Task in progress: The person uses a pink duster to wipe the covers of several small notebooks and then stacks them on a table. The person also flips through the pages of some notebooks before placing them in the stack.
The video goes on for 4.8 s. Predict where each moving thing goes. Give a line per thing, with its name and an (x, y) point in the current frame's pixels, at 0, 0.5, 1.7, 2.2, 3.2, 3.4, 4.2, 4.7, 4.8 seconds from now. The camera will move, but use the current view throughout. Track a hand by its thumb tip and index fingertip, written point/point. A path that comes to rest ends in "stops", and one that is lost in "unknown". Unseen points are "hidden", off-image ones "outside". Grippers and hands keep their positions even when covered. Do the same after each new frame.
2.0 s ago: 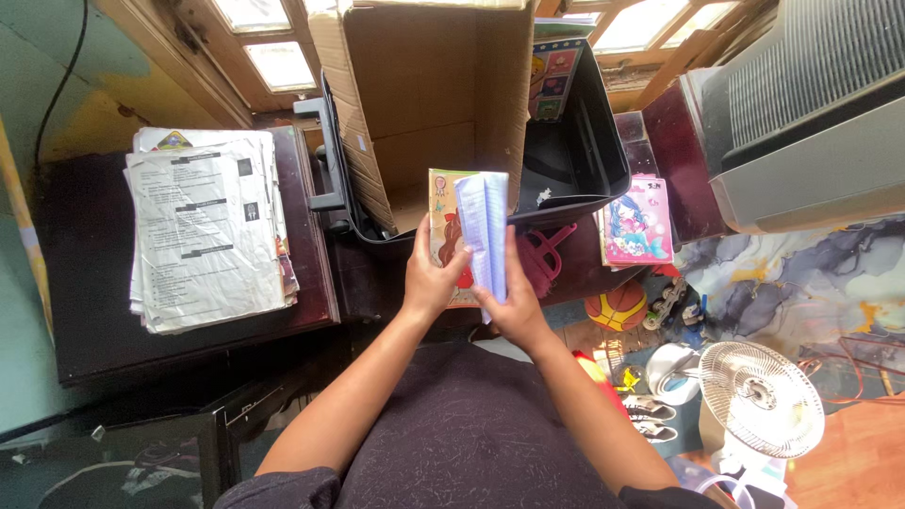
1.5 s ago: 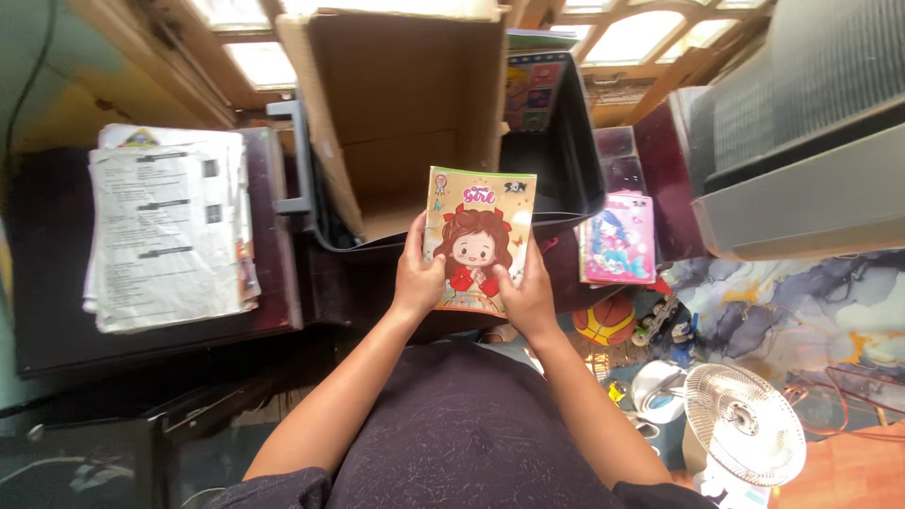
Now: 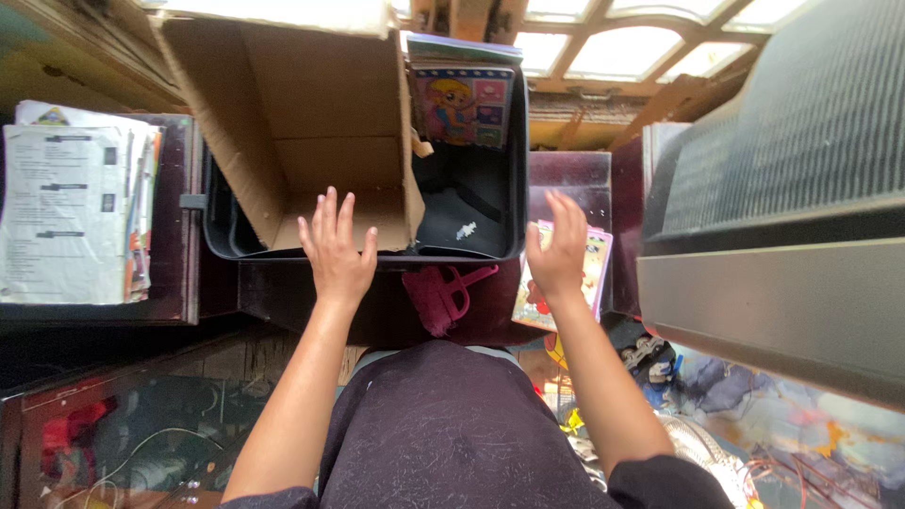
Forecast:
blue-edged notebook with blonde girl: (461, 107) (461, 107) (353, 217) (283, 239) (429, 252) (500, 288) (566, 290) stops
left hand: (372, 231)/(349, 195) (362, 218)/(333, 186) (322, 242)/(306, 207) (292, 272)/(261, 221) (408, 271)/(389, 230) (465, 290)/(450, 249) (466, 271)/(443, 232) (379, 237)/(347, 197) (378, 242)/(349, 199)
right hand: (533, 226)/(549, 194) (474, 120)/(487, 63) (396, 235)/(414, 191) (286, 305)/(284, 258) (428, 306)/(460, 261) (533, 314)/(547, 282) (584, 300)/(607, 276) (502, 168)/(519, 123) (485, 142)/(500, 86)

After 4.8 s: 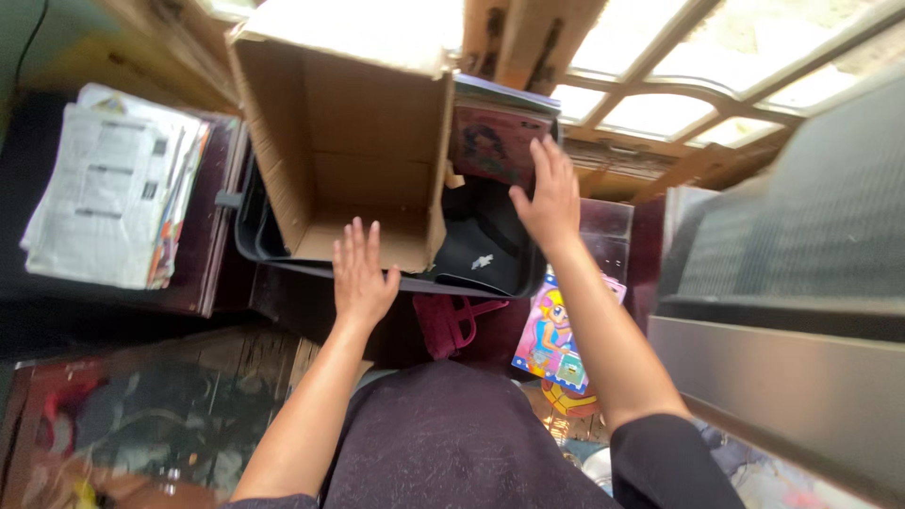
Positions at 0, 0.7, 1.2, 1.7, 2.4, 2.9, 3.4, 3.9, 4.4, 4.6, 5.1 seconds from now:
pink mermaid notebook: (495, 144) (501, 131) (502, 220) (364, 263) (355, 264) (391, 298) (483, 325) (387, 268) (343, 248) (346, 242) (390, 234)
left hand: (394, 265)/(373, 220) (390, 268)/(369, 222) (396, 268)/(371, 213) (326, 253)/(339, 246) (308, 273)/(296, 218) (374, 286)/(395, 281) (478, 339)/(456, 283) (342, 274)/(342, 261) (289, 252)/(293, 234) (293, 238)/(296, 221) (341, 221)/(343, 203)
right hand: (514, 187)/(537, 138) (551, 119)/(549, 111) (591, 213)/(594, 206) (324, 302)/(339, 252) (356, 307)/(371, 282) (403, 321)/(437, 276) (510, 368)/(510, 326) (508, 330)/(502, 314) (496, 265)/(487, 254) (485, 267)/(479, 264) (489, 262)/(493, 263)

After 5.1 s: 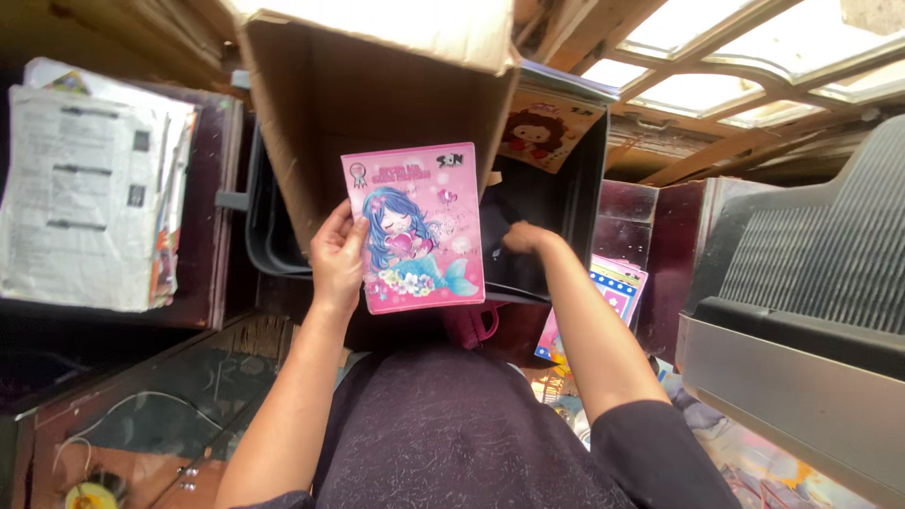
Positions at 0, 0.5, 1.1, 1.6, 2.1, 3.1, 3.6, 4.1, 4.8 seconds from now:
pink mermaid notebook: (416, 228) (431, 226) (458, 236) (424, 282) (431, 293) (495, 324) (463, 326) (573, 370) (583, 319)
left hand: (365, 217)/(364, 196) (386, 220)/(387, 200) (416, 269)/(390, 213) (376, 270)/(378, 239) (394, 291)/(403, 271) (483, 366)/(500, 328) (430, 338)/(428, 303) (419, 332)/(418, 283) (424, 315)/(416, 283)
right hand: (506, 243)/(508, 243) (612, 187)/(622, 149) (477, 264)/(479, 239) (442, 311)/(453, 285) (458, 318)/(512, 291) (504, 391)/(517, 334) (497, 372)/(502, 345) (574, 443)/(593, 423) (626, 376)/(651, 375)

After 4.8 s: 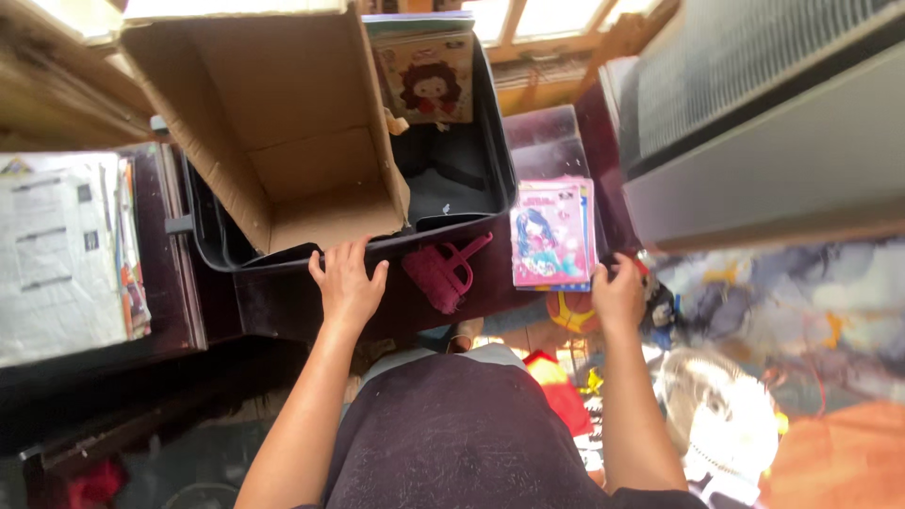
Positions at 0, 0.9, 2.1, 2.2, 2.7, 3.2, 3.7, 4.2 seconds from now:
tan notebook with brown-haired girl: (428, 82) (428, 82) (389, 172) (374, 199) (335, 210) (333, 220) (337, 224) (341, 225)
left hand: (384, 263)/(366, 235) (325, 222)/(294, 202) (329, 216)/(273, 169) (329, 220)/(275, 168) (292, 225)/(276, 192) (295, 240)/(283, 194) stops
right hand: (598, 264)/(620, 254) (437, 84)/(438, 18) (418, 90)/(408, 79) (394, 126)/(386, 112) (335, 257)/(345, 212) (339, 265)/(358, 219) (334, 241)/(341, 197) (341, 225)/(342, 178)

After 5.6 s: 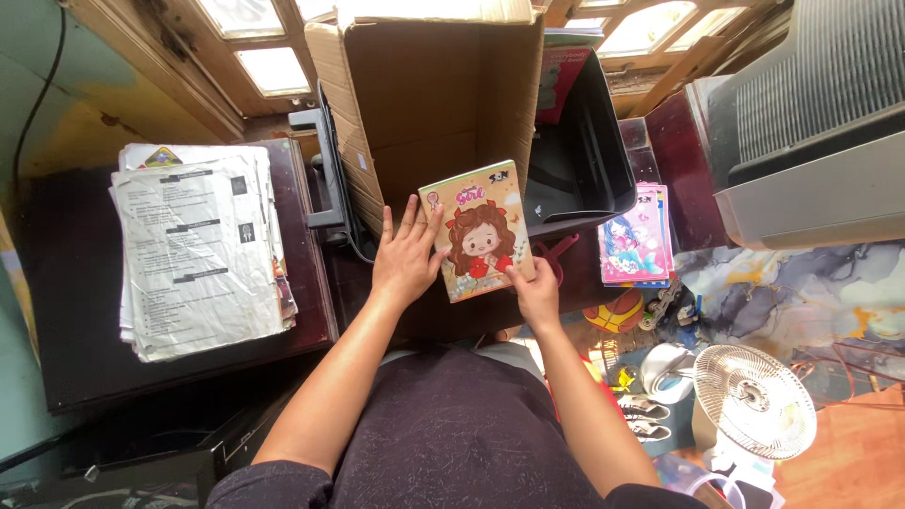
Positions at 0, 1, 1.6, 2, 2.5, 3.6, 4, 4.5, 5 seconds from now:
tan notebook with brown-haired girl: (478, 232) (563, 211) (569, 214) (559, 222) (547, 228) (567, 201) (553, 209) (541, 219) (541, 220)
left hand: (449, 251)/(437, 206) (575, 224)/(553, 219) (553, 230)/(551, 233) (552, 233)/(549, 236) (557, 236)/(483, 213) (488, 223)/(463, 203) (485, 242)/(461, 201) (495, 247)/(459, 202) (497, 243)/(466, 216)
right hand: (510, 266)/(522, 258) (601, 260)/(586, 238) (600, 270)/(644, 207) (612, 241)/(623, 201) (602, 252)/(617, 207) (563, 248)/(556, 233) (534, 255)/(537, 247) (550, 248)/(546, 243) (556, 245)/(549, 241)

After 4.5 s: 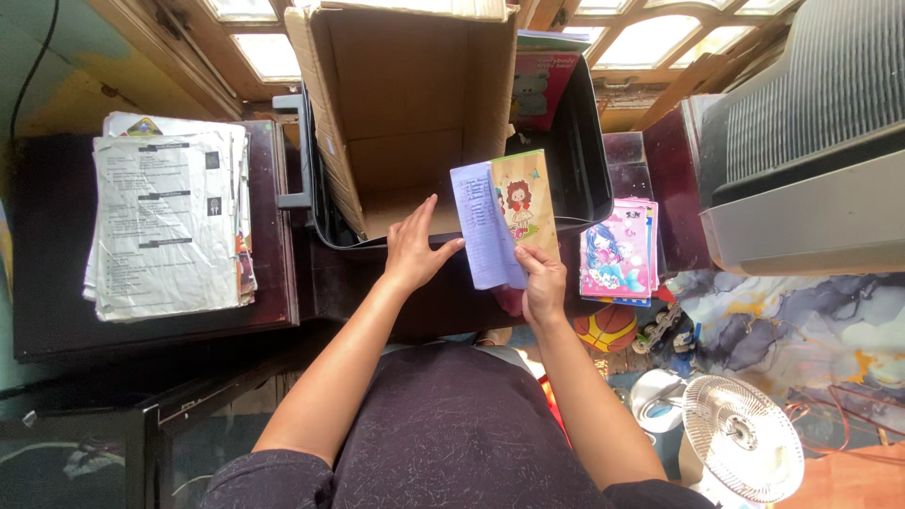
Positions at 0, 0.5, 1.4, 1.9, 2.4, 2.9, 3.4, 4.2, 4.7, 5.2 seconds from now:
tan notebook with brown-haired girl: (509, 219) (507, 220) (566, 247) (640, 291) (639, 239) (632, 242) stops
pink notebook with blue bear: (537, 91) (537, 91) (537, 91) (537, 91) (537, 91) (537, 91) (533, 78) (517, 193) (484, 209) (480, 215)
left hand: (461, 243)/(430, 195) (464, 239)/(437, 210) (560, 271)/(560, 253) (598, 237)/(604, 229) (493, 195)/(486, 175) (455, 197)/(427, 171) (459, 196)/(432, 170) (478, 207)/(469, 188) (462, 215)/(441, 187) (499, 239)/(453, 186)
right hand: (518, 250)/(516, 245) (524, 247)/(519, 243) (557, 280)/(568, 243) (665, 279)/(665, 268) (645, 217)/(664, 192) (568, 103)/(582, 47) (567, 63)/(569, 59) (553, 144)/(559, 119) (517, 233)/(529, 200) (485, 259)/(500, 207)

